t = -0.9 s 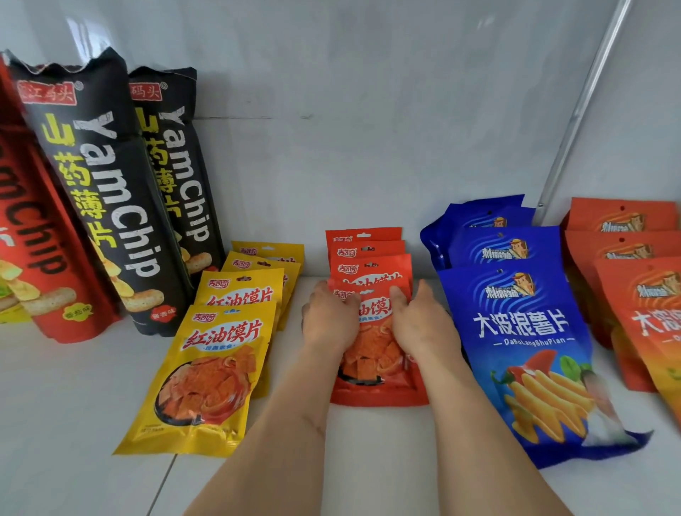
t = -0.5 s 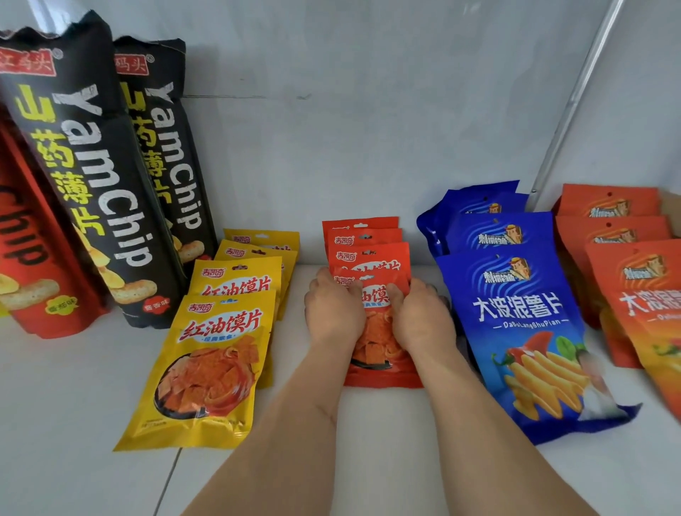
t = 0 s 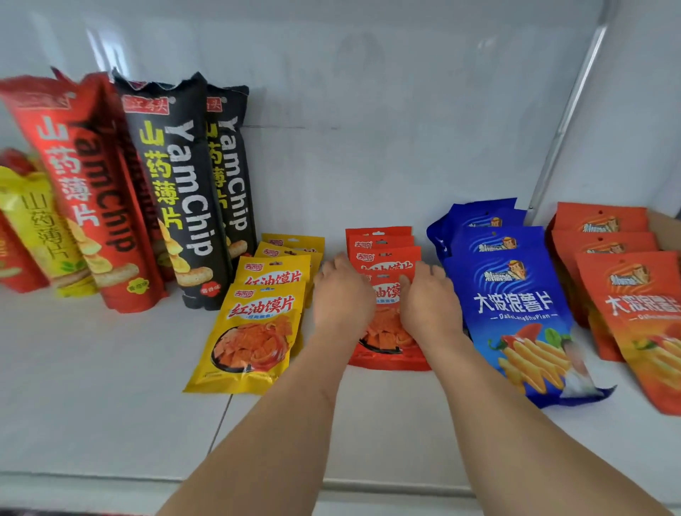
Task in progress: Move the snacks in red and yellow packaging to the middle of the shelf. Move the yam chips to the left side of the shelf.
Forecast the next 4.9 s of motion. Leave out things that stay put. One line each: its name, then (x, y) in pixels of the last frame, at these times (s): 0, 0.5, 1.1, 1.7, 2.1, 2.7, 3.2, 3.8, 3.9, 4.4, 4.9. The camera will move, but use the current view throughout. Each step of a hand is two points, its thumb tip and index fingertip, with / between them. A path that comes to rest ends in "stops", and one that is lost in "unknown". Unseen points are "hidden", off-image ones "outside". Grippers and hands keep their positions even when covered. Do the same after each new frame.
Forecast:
stack of yellow snack packets: (257, 317) (257, 317) (270, 316) (285, 320) (299, 313) (302, 309) (309, 308) (298, 312) (292, 310) (296, 303) (296, 303)
tall black yam chip bag: (179, 191) (179, 191) (179, 191) (179, 191) (179, 191) (179, 191) (179, 191) (179, 191) (179, 191) (180, 184) (198, 186)
left hand: (355, 273)/(345, 262) (250, 297)/(223, 282) (253, 301)/(233, 293) (277, 291)/(259, 287) (287, 283)/(261, 273) (295, 271)/(273, 268) (295, 277)/(266, 266) (268, 282)/(257, 267) (240, 285)/(232, 270) (205, 282)/(151, 256) (217, 286)/(182, 263)
right hand: (404, 274)/(415, 270) (313, 274)/(318, 272) (301, 282)/(316, 281) (304, 252)/(330, 254) (313, 254)/(333, 257) (320, 250)/(340, 249) (313, 260)/(332, 250) (294, 247)/(304, 240) (278, 245)/(289, 240) (183, 222)/(212, 208) (174, 240)/(204, 221)

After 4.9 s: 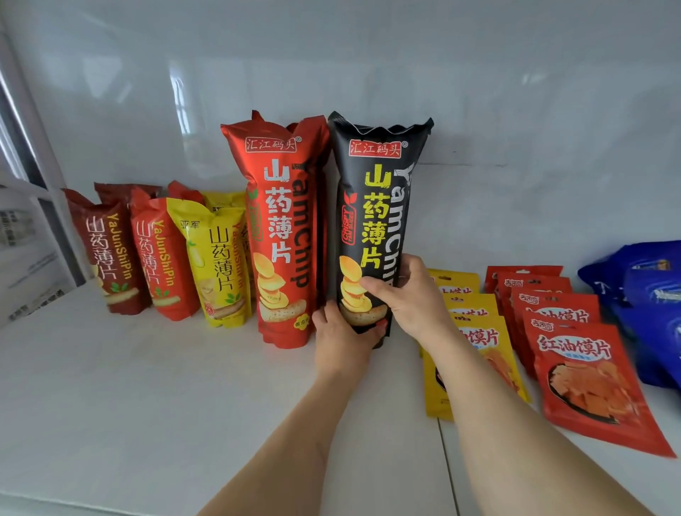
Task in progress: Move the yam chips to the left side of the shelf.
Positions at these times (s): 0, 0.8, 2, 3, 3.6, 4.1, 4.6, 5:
tall black yam chip bag: (372, 223) (389, 218) stops
tall red yam chip bag: (282, 232) (280, 229) (291, 196) stops
small yellow yam chip bag: (216, 263) (216, 263) (201, 260) (180, 251) (128, 254) stops
small bright red yam chip bag: (162, 255) (162, 255) (162, 255) (162, 255) (177, 246) (193, 249) (192, 249) (185, 246)
left hand: (382, 325)/(336, 299) (318, 323)/(278, 306) (239, 311)/(212, 298) (226, 303)/(204, 292) (183, 288)/(142, 274) (188, 288)/(152, 271) stops
right hand: (360, 279)/(385, 260) (334, 251)/(371, 223) (207, 253)/(259, 215) (189, 233)/(210, 199) (152, 182)/(184, 183) (167, 195)/(195, 198) (167, 190)/(172, 192) (131, 214)/(176, 190)

